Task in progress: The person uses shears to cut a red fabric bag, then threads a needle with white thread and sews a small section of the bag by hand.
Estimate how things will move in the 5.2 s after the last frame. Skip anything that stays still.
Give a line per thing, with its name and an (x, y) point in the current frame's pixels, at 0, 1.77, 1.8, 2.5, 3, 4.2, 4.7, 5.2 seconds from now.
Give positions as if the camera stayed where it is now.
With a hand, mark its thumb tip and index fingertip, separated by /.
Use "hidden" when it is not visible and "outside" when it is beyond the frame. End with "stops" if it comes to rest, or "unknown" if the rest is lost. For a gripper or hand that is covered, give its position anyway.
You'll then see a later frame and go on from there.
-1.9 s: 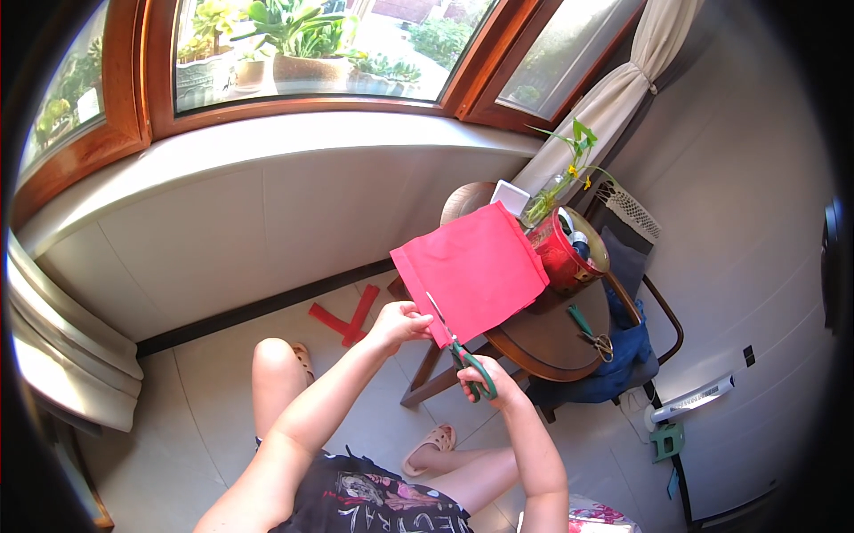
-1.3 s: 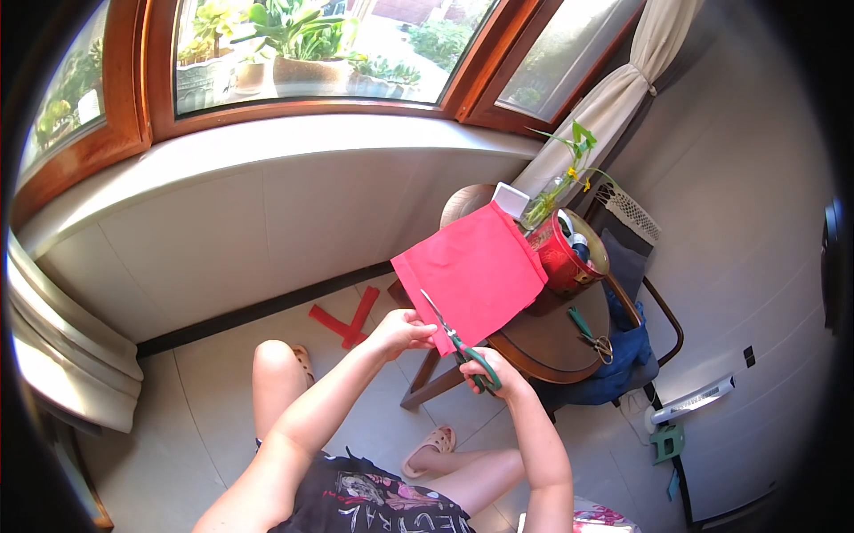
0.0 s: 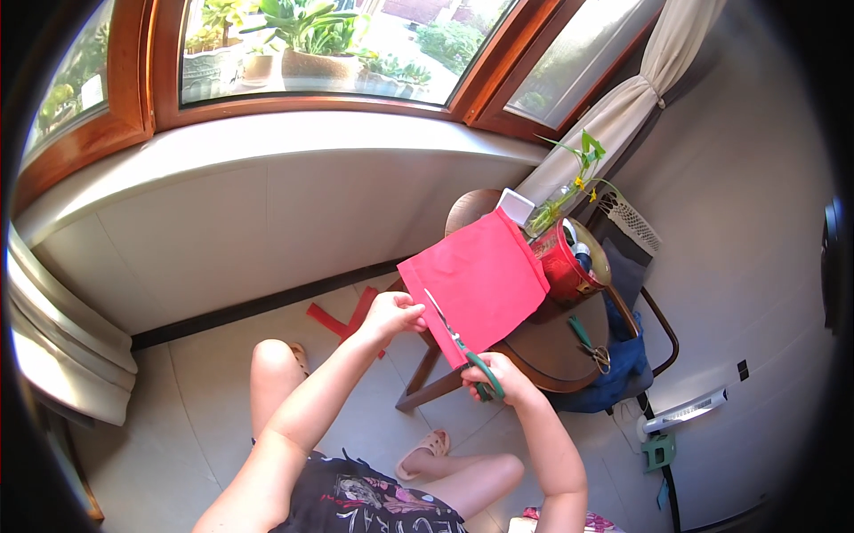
red fabric bag: (478, 282) (484, 281) (485, 281) (472, 278) (474, 281) (601, 308) (563, 365) (508, 404)
green-handled shears: (464, 350) (442, 315) (443, 315) (557, 357) (582, 366) stops
red fabric strip: (430, 316) (436, 331) (436, 331) (344, 304) (341, 326) stops
left hand: (424, 307)/(422, 310) (421, 295)/(422, 298) (421, 297)/(423, 299) (328, 283)/(323, 288) (409, 272)/(409, 271) (507, 293)/(500, 289) (488, 323)/(476, 318) (459, 343)/(454, 329)
right hand: (463, 373)/(465, 377) (450, 342)/(456, 346) (450, 340)/(455, 345) (549, 377)/(562, 385) (489, 348)/(505, 330) (673, 320)/(678, 303) (622, 390)/(634, 374) (572, 420)/(580, 409)

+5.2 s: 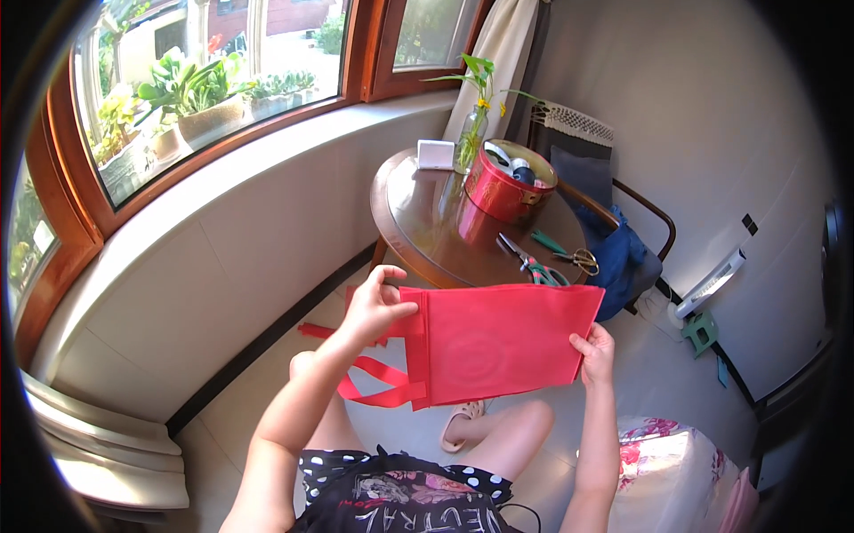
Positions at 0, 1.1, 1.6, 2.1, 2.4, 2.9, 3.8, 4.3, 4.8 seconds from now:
red fabric bag: (494, 341) (452, 270) (464, 270) (460, 271) (469, 253) (471, 250) (471, 250) (470, 250) (462, 251)
left hand: (411, 301)/(403, 290) (384, 212)/(379, 199) (334, 371)/(327, 369) (391, 310)/(393, 316) (399, 273)/(386, 266) (331, 377)/(332, 367) (332, 360)/(331, 356) (389, 280)/(391, 269) (392, 228)/(398, 220)
right hand: (571, 335)/(575, 320) (514, 260)/(528, 246) (492, 369)/(490, 363) (482, 297)/(476, 284) (512, 317)/(517, 322) (399, 462)/(393, 458) (395, 447)/(399, 446) (534, 297)/(538, 280) (520, 291)/(524, 274)

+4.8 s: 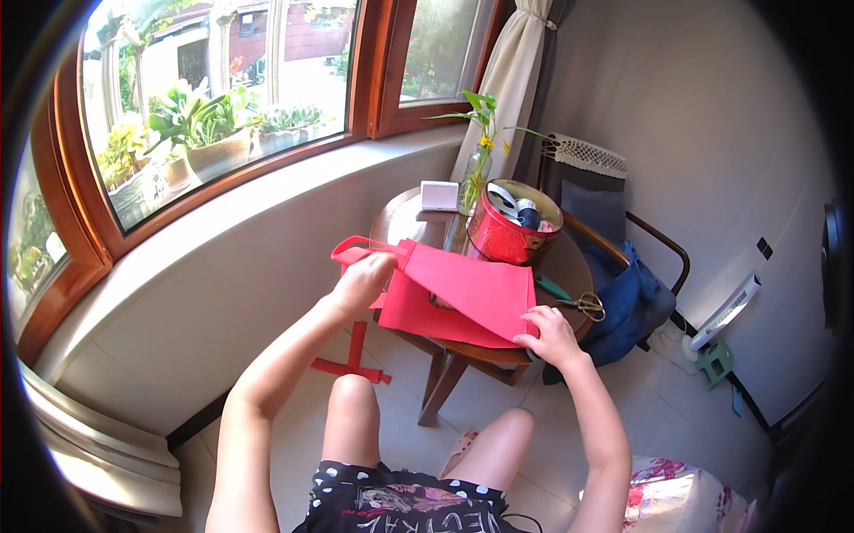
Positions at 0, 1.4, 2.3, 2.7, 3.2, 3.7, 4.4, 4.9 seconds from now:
red fabric bag: (460, 296) (505, 294) (458, 299) (451, 301) (451, 308) (413, 403) (417, 411) (420, 412)
left hand: (387, 274)/(394, 266) (505, 357)/(504, 349) (428, 318)/(435, 324) (425, 324)/(434, 339) (427, 325)/(424, 319) (396, 373)/(392, 364) (401, 393)/(403, 384) (409, 396)/(410, 387)
right hand: (519, 338)/(524, 320) (586, 247)/(580, 242) (525, 296)/(532, 296) (510, 291)/(518, 292) (493, 274)/(500, 268) (446, 370)/(444, 369) (435, 389)/(435, 387) (436, 396)/(441, 390)

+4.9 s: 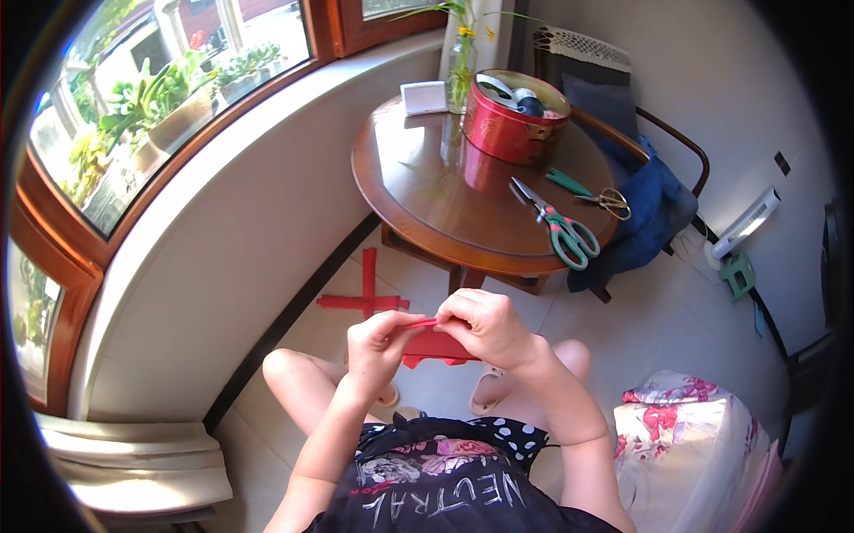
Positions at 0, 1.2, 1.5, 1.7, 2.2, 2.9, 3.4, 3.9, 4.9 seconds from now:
red fabric bag: (434, 344) (430, 333) (440, 331) (447, 339) (428, 337) (404, 343) (414, 347) (424, 352) (438, 360)
round red sewing tin: (515, 119) (515, 119) (515, 119) (515, 119) (515, 119) (462, 137) (440, 169) stops
white thread spool: hidden hidden hidden hidden hidden (433, 125) (433, 125) (414, 166) (592, 198)
left hand: (417, 328)/(417, 318) (376, 318)/(375, 313) (375, 305)/(373, 299) (386, 311)/(383, 293) (418, 327)/(417, 324) (405, 341)/(400, 339) (431, 360)/(430, 358) (453, 370)/(450, 370) (443, 361)/(445, 360)
right hand: (447, 325)/(452, 318) (501, 314)/(506, 305) (508, 308)/(514, 305) (486, 320)/(488, 315) (496, 234)/(496, 222) (441, 178)/(439, 170) (461, 132)/(457, 129) (431, 165)/(422, 146) (613, 200)/(594, 199)

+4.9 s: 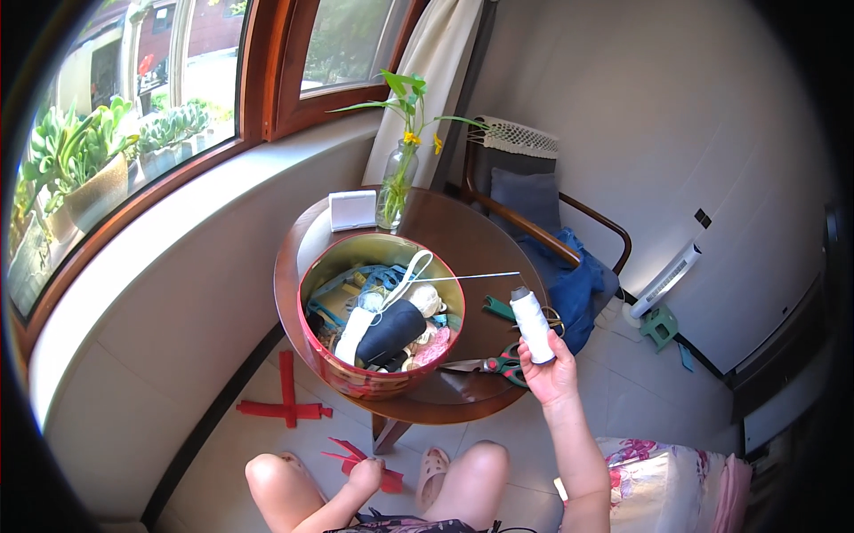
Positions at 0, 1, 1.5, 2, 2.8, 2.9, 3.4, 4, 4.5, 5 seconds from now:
red fabric bag: (374, 469) (371, 465) (342, 495) stops
white thread spool: (532, 326) (534, 485) (503, 477) (472, 494) (460, 504) (459, 507) (458, 518) (453, 512) (526, 367) (479, 305)
needle with white thread: (480, 276) (475, 429) (441, 429) (422, 451) (399, 465) (372, 467) (387, 484) (403, 502) (302, 460) (316, 491)
left hand: (380, 471)/(381, 469) (378, 452)/(377, 448) (406, 453)/(407, 445) (438, 494)/(440, 488) (415, 513)/(407, 502) (421, 522)/(406, 509) (417, 525)/(399, 522) (404, 512)/(401, 506) (292, 472)/(304, 482) (312, 477)/(327, 477)
right hand: (556, 330)/(533, 326) (556, 497)/(521, 477) (533, 485)/(496, 465) (493, 499)/(471, 480) (470, 518)/(454, 494) (473, 523)/(457, 499) (471, 531)/(458, 505) (467, 524)/(454, 498) (517, 384)/(525, 343) (468, 320)/(481, 299)

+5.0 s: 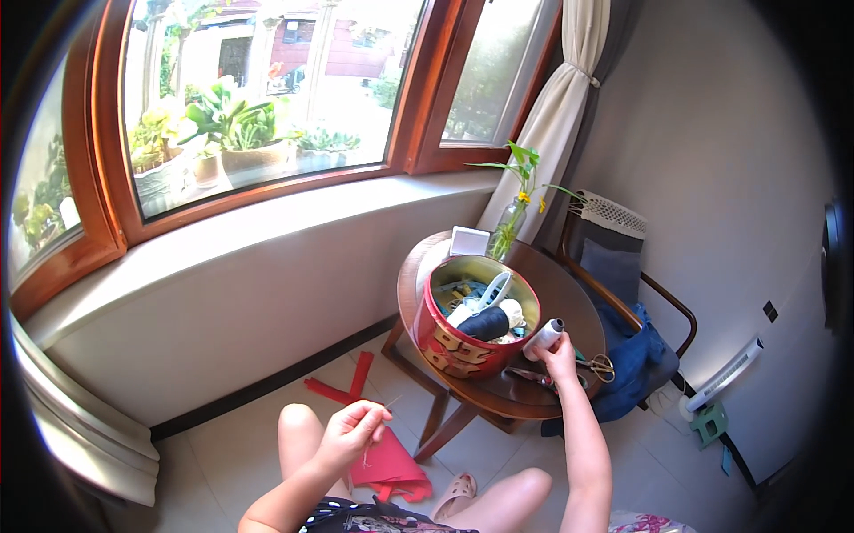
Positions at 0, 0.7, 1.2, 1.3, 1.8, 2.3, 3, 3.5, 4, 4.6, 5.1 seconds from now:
needle with white thread: (375, 426) (466, 448) (495, 447) (497, 451) (486, 470) (455, 465) (435, 462) (431, 472) (429, 471) (418, 470) hidden
left hand: (378, 412)/(389, 418) (450, 457)/(454, 456) (410, 451)/(406, 455) (412, 452)/(410, 456) (445, 466)/(444, 473) (442, 470)/(446, 475) (430, 463)/(432, 456) (426, 478)/(418, 472) (423, 476)/(409, 475) (400, 470)/(398, 464) (359, 498)/(356, 494)
right hand: (533, 349)/(547, 336) (458, 451)/(462, 448) (595, 410)/(593, 412) (606, 414)/(604, 416) (530, 445)/(531, 436) (465, 459)/(468, 459) (433, 473)/(433, 472) (441, 467)/(440, 466) (434, 465)/(437, 466) (429, 472)/(432, 474) (406, 486)/(415, 494)

